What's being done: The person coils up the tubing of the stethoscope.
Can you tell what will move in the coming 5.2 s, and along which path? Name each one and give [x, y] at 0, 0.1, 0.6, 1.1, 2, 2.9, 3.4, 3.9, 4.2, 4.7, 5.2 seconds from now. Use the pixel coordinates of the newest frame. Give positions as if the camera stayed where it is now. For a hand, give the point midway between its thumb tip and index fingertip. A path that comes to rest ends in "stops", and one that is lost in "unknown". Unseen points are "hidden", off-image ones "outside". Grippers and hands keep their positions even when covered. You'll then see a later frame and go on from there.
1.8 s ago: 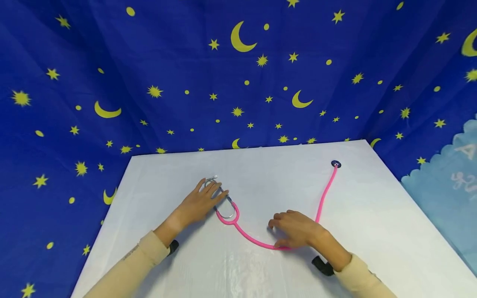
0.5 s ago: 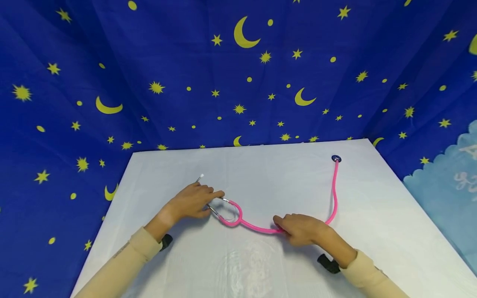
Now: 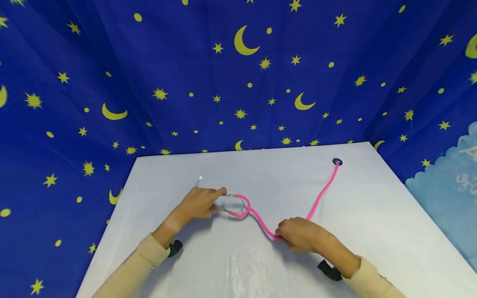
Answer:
pink stethoscope: [256, 215] [259, 218] [263, 213] [271, 220] [266, 195] [259, 196] [256, 197] [264, 213] [270, 219] [270, 216] [264, 202]
left hand: [220, 203] [222, 204] [233, 209] [251, 223] [242, 200] [242, 195] [239, 195] [254, 214] [259, 224] [258, 221] [251, 206]
right hand: [282, 241] [280, 245] [262, 236] [262, 210] [254, 205] [255, 222] [261, 233] [262, 215] [262, 207] [262, 199] [260, 198]

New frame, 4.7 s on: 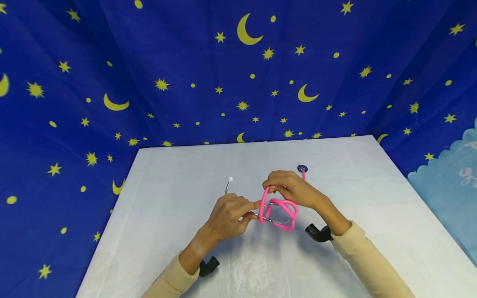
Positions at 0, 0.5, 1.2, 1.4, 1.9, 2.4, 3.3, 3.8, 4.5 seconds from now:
pink stethoscope: [271, 209] [265, 194] [261, 187] [258, 184] [251, 183] [251, 182] [258, 187] [271, 210] [278, 215]
left hand: [259, 213] [252, 199] [248, 190] [246, 189] [237, 186] [239, 186] [247, 190] [266, 210] [268, 214]
right hand: [264, 191] [262, 190] [262, 197] [262, 203] [265, 217] [269, 220] [273, 220] [275, 201] [275, 189]

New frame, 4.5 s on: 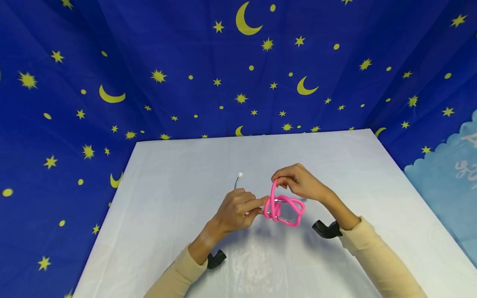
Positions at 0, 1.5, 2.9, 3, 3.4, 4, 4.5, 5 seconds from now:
pink stethoscope: [277, 209] [264, 189] [260, 191] [260, 192] [252, 188] [252, 187] [255, 181] [259, 177]
left hand: [267, 207] [251, 191] [246, 193] [246, 194] [240, 191] [239, 189] [243, 183] [247, 178]
right hand: [274, 183] [266, 191] [264, 197] [263, 198] [262, 207] [262, 209] [267, 205] [270, 202]

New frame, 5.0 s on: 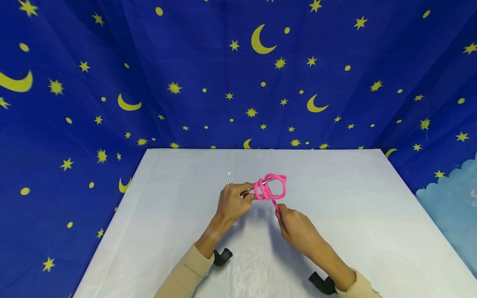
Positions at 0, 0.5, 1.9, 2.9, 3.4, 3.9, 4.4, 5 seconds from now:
pink stethoscope: [267, 190] [262, 182] [274, 210] [278, 213] [273, 204] [267, 190] [263, 185] [270, 193]
left hand: [254, 190] [250, 184] [263, 205] [265, 210] [259, 199] [252, 189] [247, 185] [251, 193]
right hand: [277, 216] [278, 221] [284, 204] [276, 197] [274, 193] [267, 202] [263, 211] [275, 223]

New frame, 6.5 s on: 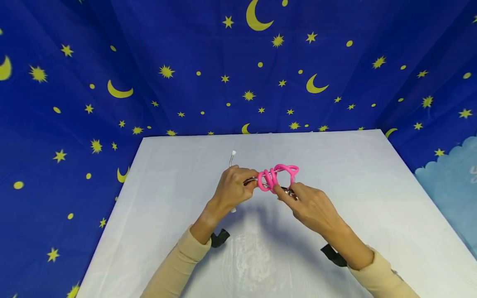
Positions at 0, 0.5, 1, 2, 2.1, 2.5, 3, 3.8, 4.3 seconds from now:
left hand: [257, 180] [256, 178] [254, 176] [252, 177] [252, 178] [252, 179] [251, 177] [246, 179] [246, 180]
right hand: [277, 194] [281, 185] [284, 183] [276, 177] [276, 176] stops

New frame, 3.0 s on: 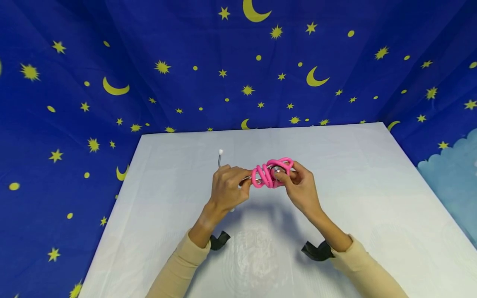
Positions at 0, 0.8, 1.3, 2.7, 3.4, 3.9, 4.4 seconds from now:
pink stethoscope: [268, 175] [265, 175] [266, 176] [262, 183] [264, 181] [260, 189] [258, 193]
left hand: [250, 174] [245, 176] [245, 177] [249, 186] [244, 184] [238, 194] [237, 198]
right hand: [274, 170] [272, 171] [272, 173] [265, 184] [268, 184] [264, 189] [260, 194]

